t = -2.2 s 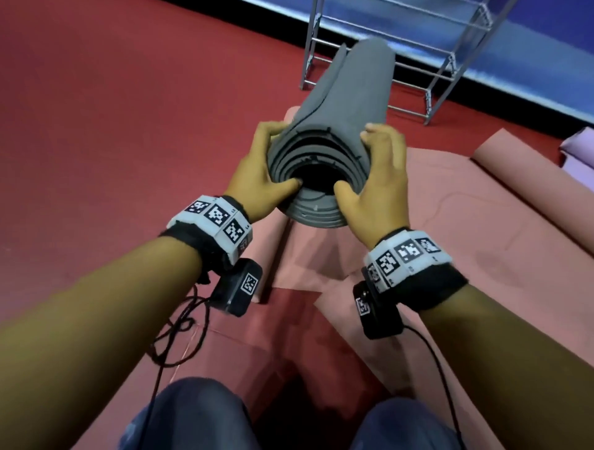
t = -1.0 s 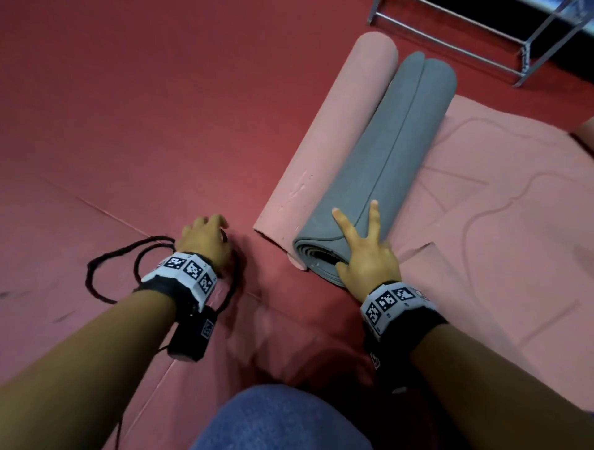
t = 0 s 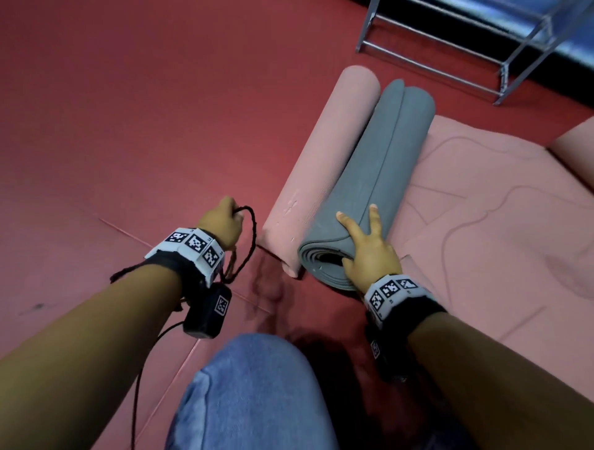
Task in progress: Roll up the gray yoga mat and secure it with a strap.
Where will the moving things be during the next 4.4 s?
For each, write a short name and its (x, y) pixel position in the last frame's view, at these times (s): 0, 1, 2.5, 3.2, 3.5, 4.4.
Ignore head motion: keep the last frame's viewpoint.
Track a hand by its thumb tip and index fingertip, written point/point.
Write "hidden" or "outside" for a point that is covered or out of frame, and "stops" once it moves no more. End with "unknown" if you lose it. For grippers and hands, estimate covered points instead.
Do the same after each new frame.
gray yoga mat: (374, 181) outside hidden hidden hidden hidden
right hand: (345, 259)/(340, 212) outside unknown

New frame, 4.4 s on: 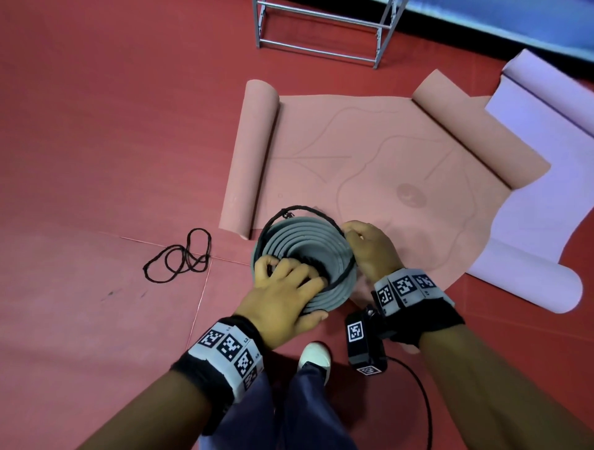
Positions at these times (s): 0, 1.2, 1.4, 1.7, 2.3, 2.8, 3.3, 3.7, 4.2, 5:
gray yoga mat: (306, 260) (293, 249) (288, 249) (289, 251) (290, 249) (288, 233) (290, 230) (295, 234) (292, 227) (310, 254)
black loop strap: (304, 209) (281, 204) (277, 206) (276, 218) (270, 232) (270, 212) (273, 200) (280, 204) (245, 280) (269, 262)
left hand: (325, 313)/(320, 285) (313, 296)/(317, 279) (307, 296)/(310, 282) (303, 300)/(293, 295) (270, 298)/(254, 273) (300, 286)/(254, 241) (300, 277)/(251, 223) (306, 281)/(256, 226) (305, 279)/(248, 214) (324, 295)/(294, 201)
right hand: (345, 230)/(333, 242) (313, 233)/(312, 208) (307, 240)/(310, 210) (309, 239)/(317, 216) (310, 231)/(321, 214) (307, 221)/(323, 207) (310, 264)/(317, 203) (325, 259)/(321, 209) (334, 246)/(331, 250) (327, 219)/(325, 224)

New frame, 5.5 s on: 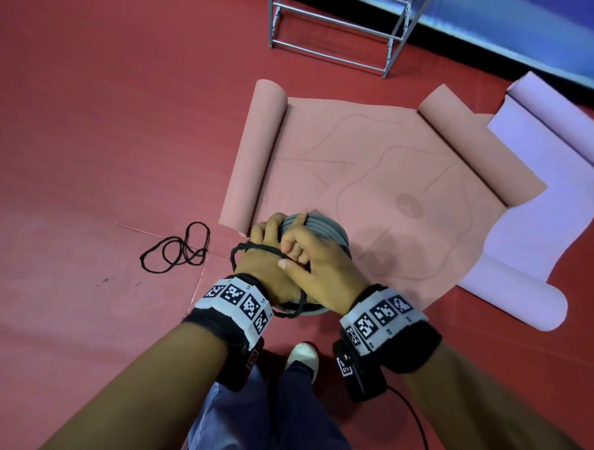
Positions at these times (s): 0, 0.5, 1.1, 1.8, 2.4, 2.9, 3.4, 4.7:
gray yoga mat: (325, 237) (316, 272) (302, 259) (292, 241) (286, 248) (291, 254) (299, 259) (292, 257)
black loop strap: (265, 249) (284, 220) (259, 214) (271, 222) (270, 218) (266, 230) (283, 233) hidden
left hand: (318, 282)/(299, 212) (312, 310)/(304, 219) (298, 289)/(283, 205) (291, 301)/(288, 216) (276, 288)/(267, 210) (291, 309)/(283, 211) (296, 315)/(292, 216) (256, 241)/(254, 226)
right hand: (282, 262)/(285, 251) (324, 219)/(307, 205) (341, 305)/(329, 242) (292, 281)/(315, 224) (286, 296)/(306, 225) (298, 280)/(307, 234) (340, 239)/(340, 242) (305, 240)/(312, 240)

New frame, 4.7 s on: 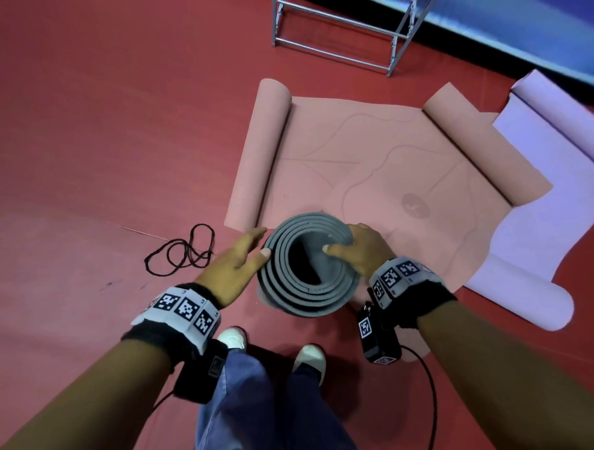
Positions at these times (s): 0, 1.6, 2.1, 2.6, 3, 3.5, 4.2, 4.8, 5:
gray yoga mat: (308, 264) (304, 256) (300, 231) (304, 211) (305, 214) (308, 239) (219, 124) outside outside
black loop strap: hidden (253, 262) (288, 260) (286, 258) (284, 266) (282, 283) (195, 229) outside outside
left hand: (272, 249)/(268, 232) (251, 252)/(251, 249) (254, 228)/(254, 229) (251, 235)/(252, 233) (258, 248)/(258, 236) (286, 272)/(279, 213) (214, 222)/(213, 119) outside outside

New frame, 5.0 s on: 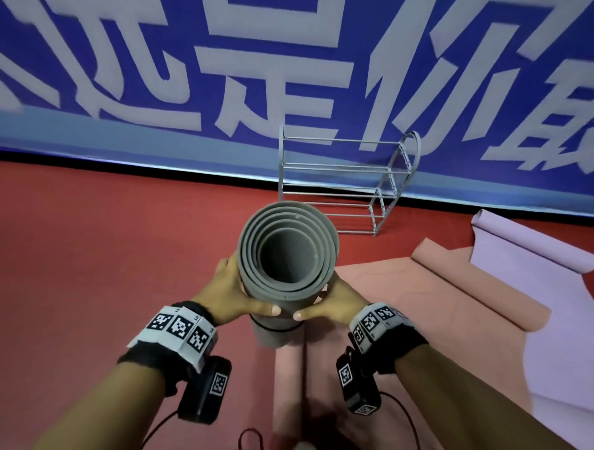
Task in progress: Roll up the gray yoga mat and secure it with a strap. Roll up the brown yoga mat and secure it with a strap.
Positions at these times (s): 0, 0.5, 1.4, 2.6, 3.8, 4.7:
gray yoga mat: (287, 269) (273, 231) (267, 194) (265, 202) (240, 181) (240, 181)
black loop strap: (277, 329) (241, 250) (235, 183) hidden (240, 178) (240, 178)
left hand: (282, 312)/(268, 244) (216, 192)/(215, 147) (219, 120)/(219, 103) (218, 129)/(224, 123) (256, 161)/(259, 161) (330, 309)/(332, 306)
right hand: (293, 320)/(304, 268) (235, 210)/(264, 177) (225, 130)/(254, 117) (238, 131)/(246, 128) (301, 196)/(298, 192) (399, 374)/(392, 366)

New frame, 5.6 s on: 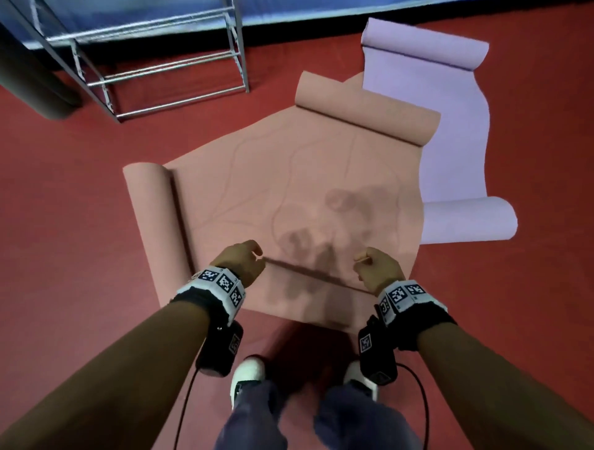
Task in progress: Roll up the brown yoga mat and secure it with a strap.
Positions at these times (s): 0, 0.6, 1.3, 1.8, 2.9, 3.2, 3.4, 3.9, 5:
brown yoga mat: (339, 204) (336, 212) (335, 237) (365, 143) (340, 215) (327, 241) (324, 246) (324, 254) (331, 285)
left hand: (261, 261)/(259, 255) (293, 273)/(289, 266) (295, 268)/(299, 249) (426, 118)/(416, 18) (344, 296)/(340, 284) (323, 296)/(317, 277) (331, 312)/(322, 284) (329, 321)/(318, 298) outside/(351, 439)
right hand: (355, 264)/(351, 263) (341, 291)/(342, 273) (354, 294)/(355, 284) outside/(574, 110) (485, 307)/(417, 227) (381, 301)/(376, 279) (364, 291)/(361, 272) (362, 320)/(356, 288) outside/(403, 433)

